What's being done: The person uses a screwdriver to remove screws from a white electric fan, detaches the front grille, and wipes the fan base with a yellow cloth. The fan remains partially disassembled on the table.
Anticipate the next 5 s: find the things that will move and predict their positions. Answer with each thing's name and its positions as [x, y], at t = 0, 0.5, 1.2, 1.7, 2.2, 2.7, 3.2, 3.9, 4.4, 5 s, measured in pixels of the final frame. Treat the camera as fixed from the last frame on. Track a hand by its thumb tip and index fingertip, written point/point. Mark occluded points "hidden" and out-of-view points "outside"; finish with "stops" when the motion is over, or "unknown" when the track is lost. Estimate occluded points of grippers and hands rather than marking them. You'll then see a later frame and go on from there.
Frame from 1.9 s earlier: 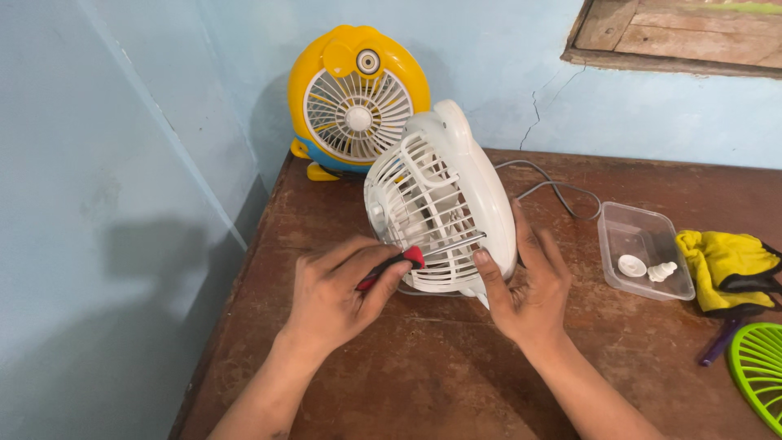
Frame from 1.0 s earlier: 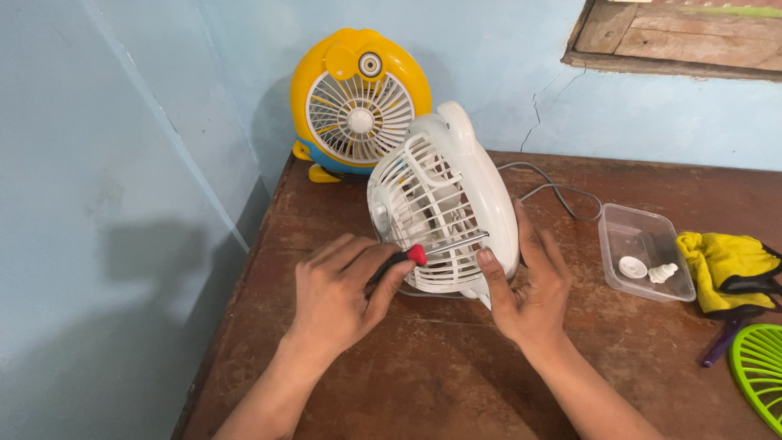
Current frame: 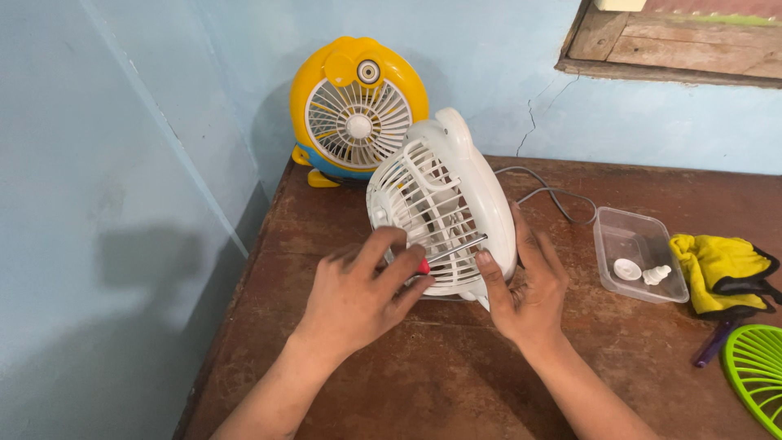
red and black screwdriver: [425, 264] [424, 265] [427, 271] [423, 273] [422, 272] [408, 270] [460, 250] [447, 251] stops
left hand: [424, 284]/[413, 255] [430, 283]/[414, 261] [424, 285]/[418, 269] [419, 286]/[415, 265] [418, 289]/[407, 270] [414, 291]/[386, 264] [472, 277]/[464, 223] [457, 273]/[436, 234] stops
right hand: [483, 251]/[514, 204] [510, 257]/[515, 203] [518, 250]/[511, 208] [517, 248]/[500, 215] [518, 250]/[500, 215] [519, 250]/[499, 219] [520, 256]/[503, 226] [511, 259]/[514, 239] [509, 270]/[507, 242] [512, 266]/[508, 246]

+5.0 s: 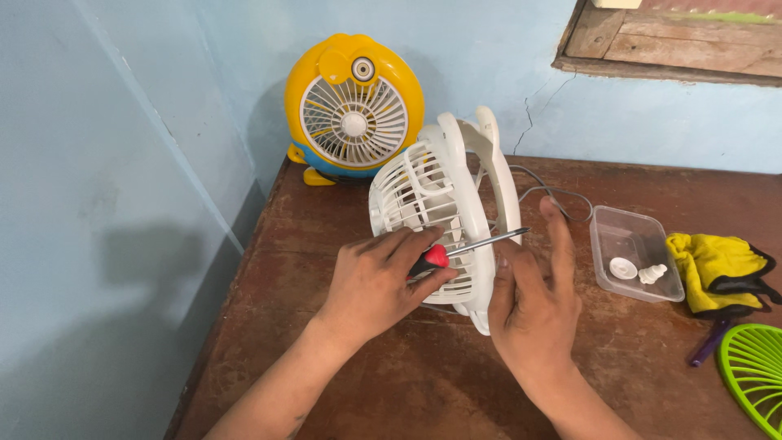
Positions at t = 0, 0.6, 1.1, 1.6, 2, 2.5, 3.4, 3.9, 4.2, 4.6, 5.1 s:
white electric fan: [435, 211] [435, 218] [434, 218] [434, 219] [434, 218] [438, 218] [454, 212] [454, 212] [454, 212] [440, 213] [446, 189]
red and black screwdriver: [445, 254] [403, 278] [404, 279] [405, 280] [398, 280] [395, 279] [582, 327] [604, 322] [555, 345] [421, 318] [417, 278]
white fan front cover: [503, 199] [504, 199] [505, 200] [505, 201] [504, 201] [496, 201] [525, 206] [525, 206] [525, 206] [503, 208] [497, 185]
left hand: [457, 274]/[436, 232] [399, 293]/[402, 265] [399, 293]/[404, 265] [400, 296]/[402, 268] [393, 293]/[396, 265] [389, 293]/[391, 264] [576, 344]/[583, 300] [588, 344]/[595, 307] [531, 364]/[546, 327] [407, 334]/[416, 310] [409, 285]/[418, 269]
right hand: [509, 266]/[504, 246] [487, 264]/[502, 245] [488, 264]/[506, 245] [488, 263]/[505, 246] [484, 265]/[504, 243] [476, 270]/[505, 270] [624, 273]/[623, 261] [627, 267]/[628, 258] [616, 268]/[607, 261] [496, 291]/[500, 240] [494, 261]/[496, 227]

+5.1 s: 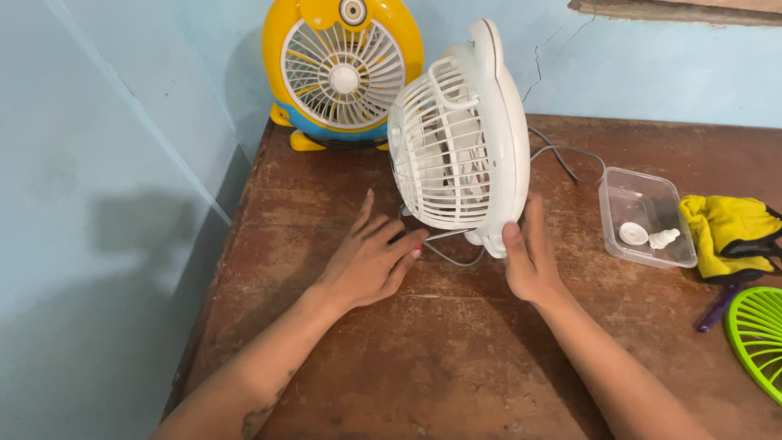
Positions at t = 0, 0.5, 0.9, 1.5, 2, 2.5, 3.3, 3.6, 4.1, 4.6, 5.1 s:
red and black screwdriver: [423, 244] [441, 250] [441, 246] [430, 249] [425, 245] [423, 246] [421, 242] [422, 249] [423, 250] [422, 246] [421, 257]
left hand: [414, 252]/[424, 234] [429, 269]/[442, 249] [428, 269]/[445, 246] [434, 266]/[427, 243] [420, 260]/[416, 238] [417, 260]/[413, 240] [415, 258]/[407, 239] [420, 269]/[410, 234] [423, 263]/[411, 245] [419, 262]/[410, 240] [433, 281]/[416, 255]
right hand: [508, 223]/[508, 187] [490, 245]/[513, 186] [487, 251]/[512, 189] [488, 255]/[508, 193] [485, 259]/[499, 204] [483, 257]/[501, 199] [482, 257]/[500, 200] [481, 257]/[501, 199] [480, 257]/[499, 200] stops

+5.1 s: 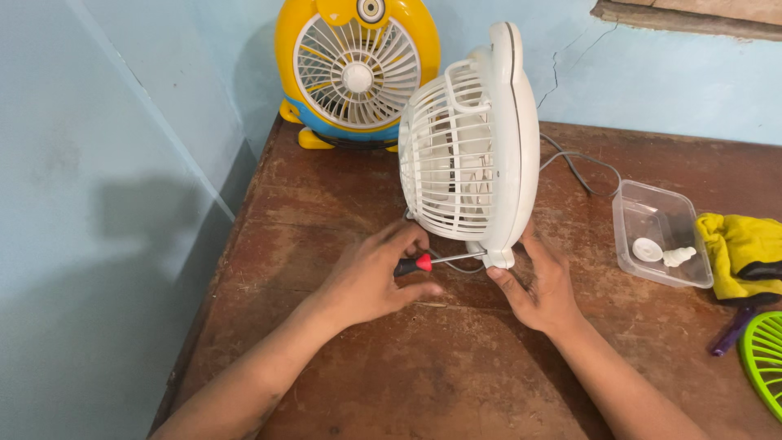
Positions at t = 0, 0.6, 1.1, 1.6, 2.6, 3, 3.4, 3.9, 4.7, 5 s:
red and black screwdriver: [429, 262] [428, 257] [428, 257] [426, 261] [421, 256] [423, 256] [423, 261] [422, 261] [420, 256] [411, 253]
left hand: [440, 287]/[423, 258] [426, 281]/[422, 241] [425, 271]/[421, 249] [425, 274]/[421, 254] [414, 267]/[412, 247] [410, 270]/[411, 245] [417, 279]/[410, 250] [418, 279]/[410, 252] [415, 267]/[404, 252] [411, 271]/[387, 252]

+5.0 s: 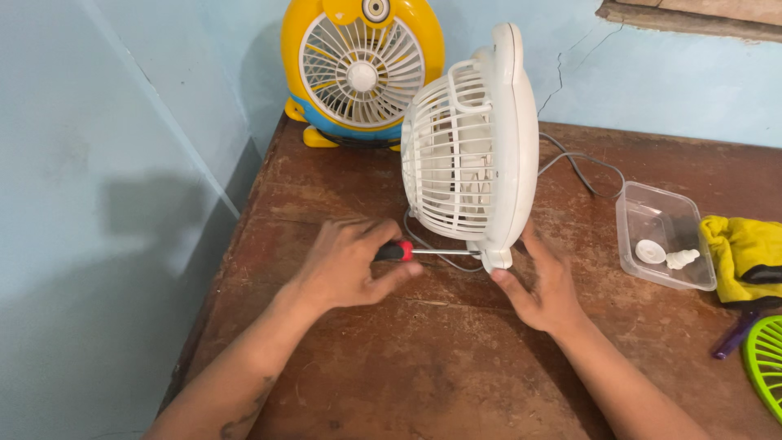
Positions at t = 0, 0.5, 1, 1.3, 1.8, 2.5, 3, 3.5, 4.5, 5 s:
white electric fan: [467, 152] [455, 159] [446, 146] [448, 146] [447, 147] [451, 152] [450, 150] [449, 150] [450, 155] [453, 156]
red and black screwdriver: [413, 251] [473, 285] [475, 285] [477, 280] [476, 280] [437, 267] [440, 252] [441, 252] [444, 252] [415, 256]
white fan front cover: [528, 145] [525, 152] [536, 159] [553, 156] [559, 157] [519, 163] stops
left hand: [413, 268]/[389, 249] [479, 294]/[496, 249] [466, 284]/[476, 254] [466, 274]/[471, 251] [458, 270]/[465, 250] [434, 264]/[443, 238] [444, 260]/[450, 246] [447, 259]/[449, 251] [457, 262]/[457, 252] [414, 264]/[399, 267]
right hand: [492, 267]/[509, 209] [502, 258]/[510, 214] [509, 262]/[536, 215] [549, 247]/[578, 192] [554, 250]/[581, 198] [492, 257]/[523, 229] [480, 251]/[513, 222] stops

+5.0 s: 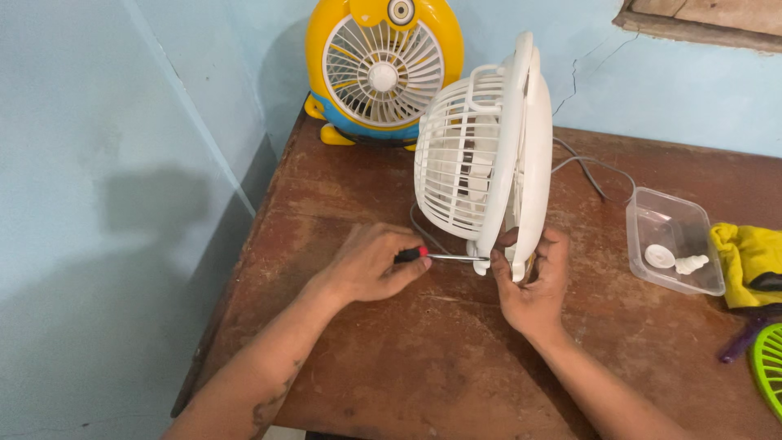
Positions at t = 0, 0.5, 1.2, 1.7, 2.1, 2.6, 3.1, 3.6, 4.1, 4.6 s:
red and black screwdriver: [428, 254] [412, 242] [411, 242] [407, 239] [415, 246] [407, 267] [425, 281] [525, 323] [597, 277] [614, 281]
left hand: [427, 262]/[411, 264] [409, 249]/[391, 248] [408, 248]/[390, 244] [404, 245]/[387, 242] [410, 255]/[395, 250] [400, 276]/[392, 272] [419, 288]/[409, 295] [522, 331]/[529, 316] [563, 313]/[582, 263] [575, 303]/[561, 258]
right hand: [494, 253]/[527, 230] [490, 252]/[526, 229] [492, 253]/[525, 228] [498, 252]/[530, 224] [513, 278]/[549, 265] [445, 297]/[431, 274] [461, 307]/[447, 288] [564, 329]/[548, 313] [669, 265]/[669, 252] [705, 271]/[713, 244]

